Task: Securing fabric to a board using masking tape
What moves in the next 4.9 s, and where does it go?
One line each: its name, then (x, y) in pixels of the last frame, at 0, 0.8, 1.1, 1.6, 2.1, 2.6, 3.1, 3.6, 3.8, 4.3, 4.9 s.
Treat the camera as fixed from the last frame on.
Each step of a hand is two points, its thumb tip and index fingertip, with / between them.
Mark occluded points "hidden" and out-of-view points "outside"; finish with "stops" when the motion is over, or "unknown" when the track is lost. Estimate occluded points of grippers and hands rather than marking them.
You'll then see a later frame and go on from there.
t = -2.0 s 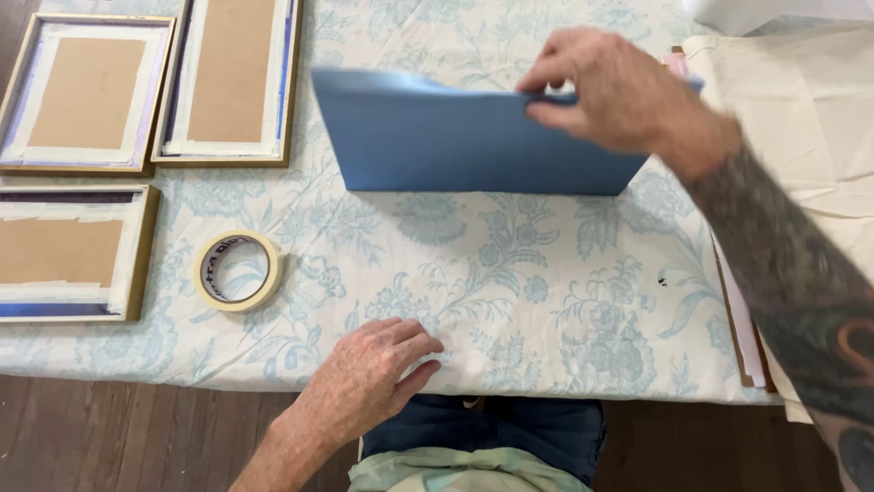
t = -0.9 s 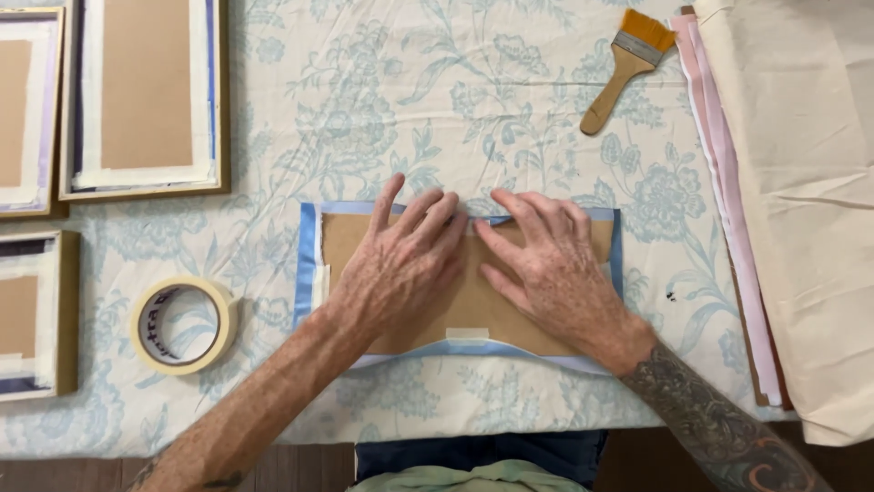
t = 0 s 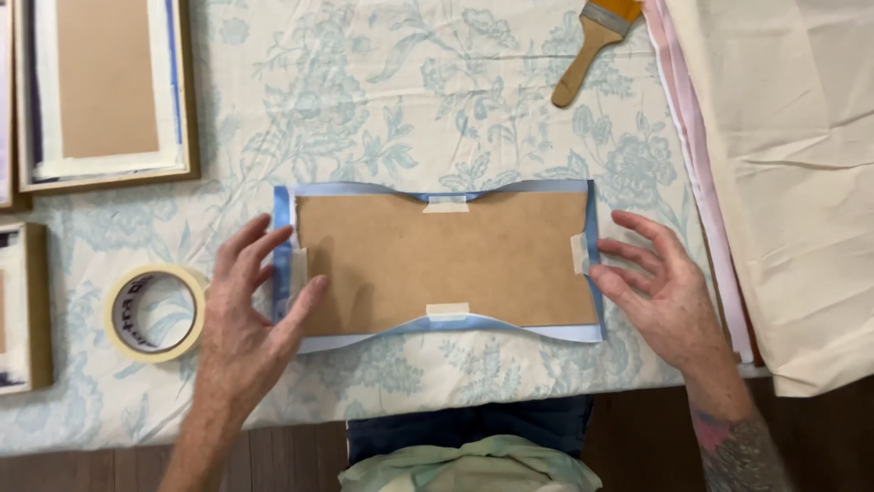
roll of masking tape: (156, 313) (156, 313) (140, 337) (188, 374) (207, 384) (180, 403) (141, 339) stops
short strip of masking tape: hidden hidden hidden (238, 352) (246, 360) (232, 383) (463, 422) (494, 380) (490, 357) (490, 312) (499, 324)
left hand: (320, 285)/(290, 228) (214, 352)/(171, 303) (193, 359)/(160, 308) (237, 369)/(242, 339) (245, 365)/(246, 354) (230, 368)/(242, 363) (210, 321)/(185, 286) (492, 386)/(488, 380) (483, 367)/(489, 349) (480, 320)/(488, 305) (489, 331)/(496, 326)
right hand: (597, 275)/(615, 219) (269, 354)/(236, 285) (190, 321)/(156, 296) (231, 376)/(213, 332) (237, 375)/(231, 354) (226, 387)/(220, 385) (443, 441)/(448, 414) (498, 382)/(501, 369) (493, 374)/(497, 368) (498, 323)/(502, 306) (593, 326)/(599, 300)

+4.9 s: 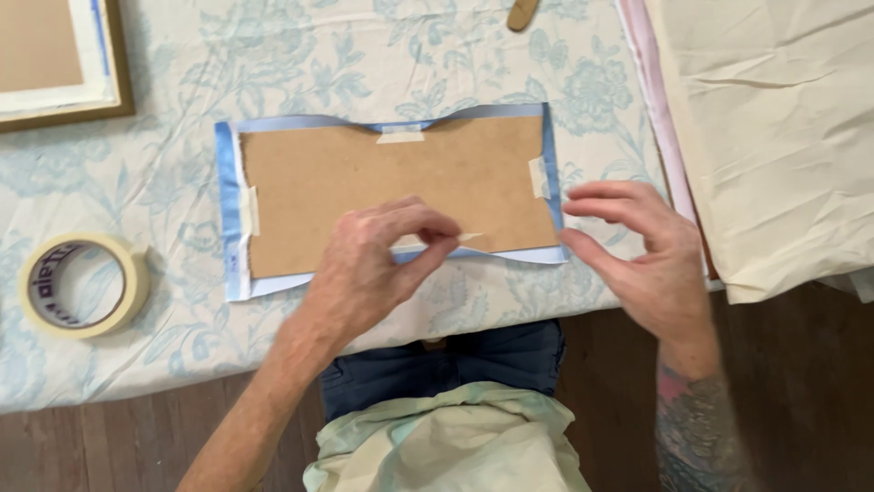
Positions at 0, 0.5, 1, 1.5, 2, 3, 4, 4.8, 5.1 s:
left hand: (455, 247)/(461, 239) (438, 251)/(445, 239) (437, 255)/(443, 239) (443, 257)/(450, 238) (466, 262)/(472, 244) (466, 262)/(472, 239) (475, 254)/(479, 238) (476, 251)/(476, 231) (476, 253)/(477, 231)
right hand: (557, 235)/(561, 205) (559, 265)/(565, 249) (571, 260)/(558, 254) (566, 262)/(563, 250) (573, 251)/(566, 245) (564, 262)/(565, 247) (569, 251)/(564, 247) (575, 266)/(562, 259) (569, 261)/(578, 253)

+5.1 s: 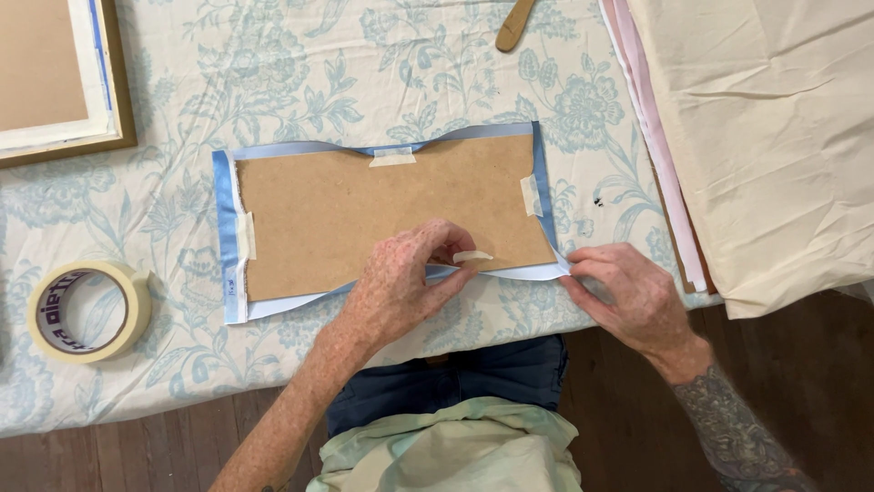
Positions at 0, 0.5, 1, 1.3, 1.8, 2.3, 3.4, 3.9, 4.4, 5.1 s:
board wrapped in blue fabric: (389, 217) (389, 217) (389, 217) (389, 217) (389, 217) (389, 217) (397, 223) (404, 203) (389, 168) (389, 168)
short strip of masking tape: (472, 256) (473, 257) (474, 257) (475, 256) (473, 253) (473, 253) hidden hidden hidden (436, 297)
left hand: (468, 272)/(468, 251) (468, 273)/(468, 252) (468, 274)/(467, 251) (471, 274)/(469, 251) (473, 267)/(471, 248) (470, 266)/(468, 247) (438, 335)/(421, 287) (399, 299)/(379, 259) (346, 224)/(290, 167) (427, 312)/(429, 296)
right hand: (562, 278)/(570, 270) (562, 274)/(553, 274) (563, 265)/(547, 261) (556, 257)/(549, 239) (552, 251)/(556, 239) (558, 268)/(559, 255) (442, 126)/(442, 131) (474, 137)/(474, 142) (484, 216)/(486, 204) (447, 309)/(444, 292)

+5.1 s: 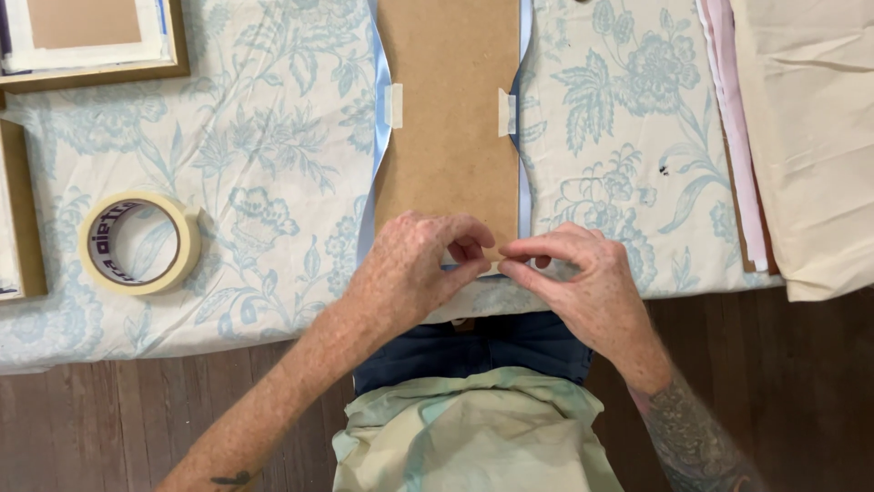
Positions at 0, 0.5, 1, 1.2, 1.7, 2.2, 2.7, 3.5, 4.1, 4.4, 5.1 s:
left hand: (482, 269)/(485, 253) (483, 253)/(492, 224) (482, 252)/(488, 223) (482, 253)/(487, 225) (480, 253)/(486, 225) (479, 264)/(486, 231) (478, 287)/(474, 255) (478, 265)/(470, 254) (484, 266)/(475, 260) (481, 256)/(467, 254) (476, 254)/(469, 247)

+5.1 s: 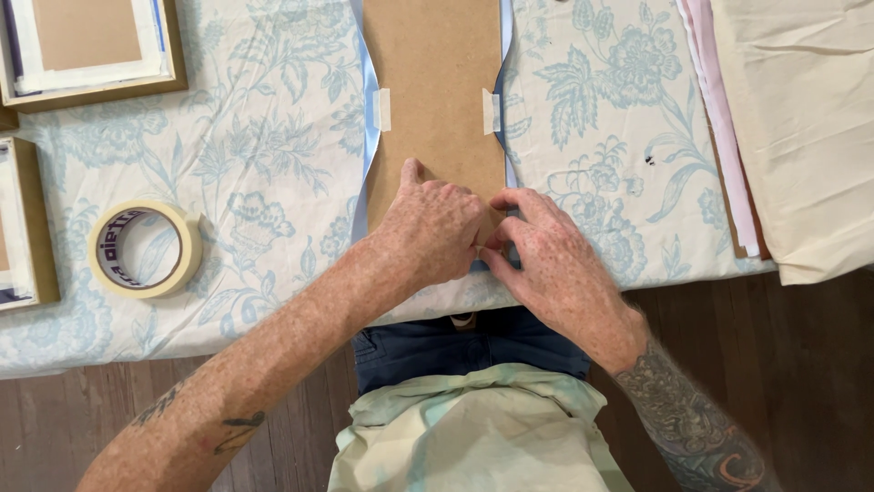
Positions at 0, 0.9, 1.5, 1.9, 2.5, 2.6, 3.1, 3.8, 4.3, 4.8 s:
roll of masking tape: (145, 249) (145, 249) (145, 249) (145, 249) (145, 249) (145, 249) (145, 249) (145, 249) (128, 250) (197, 265)
left hand: (468, 247)/(460, 241) (460, 244)/(464, 222) (479, 300)/(458, 251) (479, 306)/(455, 269) (489, 310)/(462, 260) (490, 310)/(463, 257) (496, 308)/(465, 248) (466, 288)/(453, 257) (201, 272)/(170, 227) (265, 260)/(265, 235)
right hand: (482, 256)/(496, 250) (488, 249)/(496, 234) (518, 250)/(495, 243) (464, 260)/(477, 269) (466, 240)/(485, 252) (484, 245)/(507, 253) (505, 247)/(526, 252) (315, 229)/(290, 195) (197, 234)/(166, 206) (278, 237)/(251, 229)

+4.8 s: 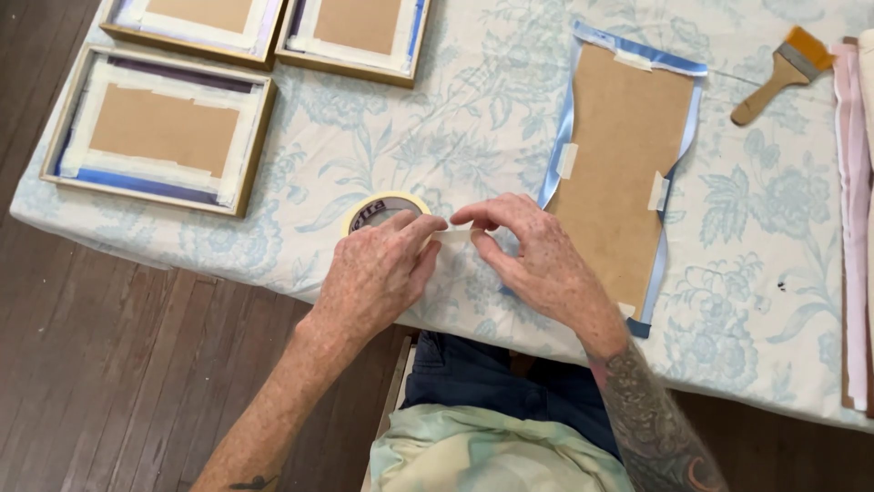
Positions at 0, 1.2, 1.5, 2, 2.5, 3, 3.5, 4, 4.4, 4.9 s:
roll of masking tape: (388, 231) (414, 249) (392, 216) (402, 221) stops
short strip of masking tape: (453, 234) (466, 236) (541, 267) (571, 292) (567, 287) (557, 288) (549, 290) stops
left hand: (435, 247)/(442, 227) (454, 235)/(455, 243) (448, 230)/(446, 228) (526, 290)/(532, 246) (557, 292)/(562, 293) (543, 290)/(551, 292) (532, 287)/(551, 268) (532, 289)/(547, 272) (529, 302)/(536, 288) (535, 298)/(536, 288)
right hand: (471, 233)/(453, 218) (464, 238)/(471, 234) (532, 287)/(536, 261) (579, 299)/(580, 278) (575, 290)/(579, 277) (567, 294)/(569, 276) (560, 293)/(562, 270) (557, 297)/(563, 272) (556, 297)/(560, 278) (565, 298)/(563, 276)

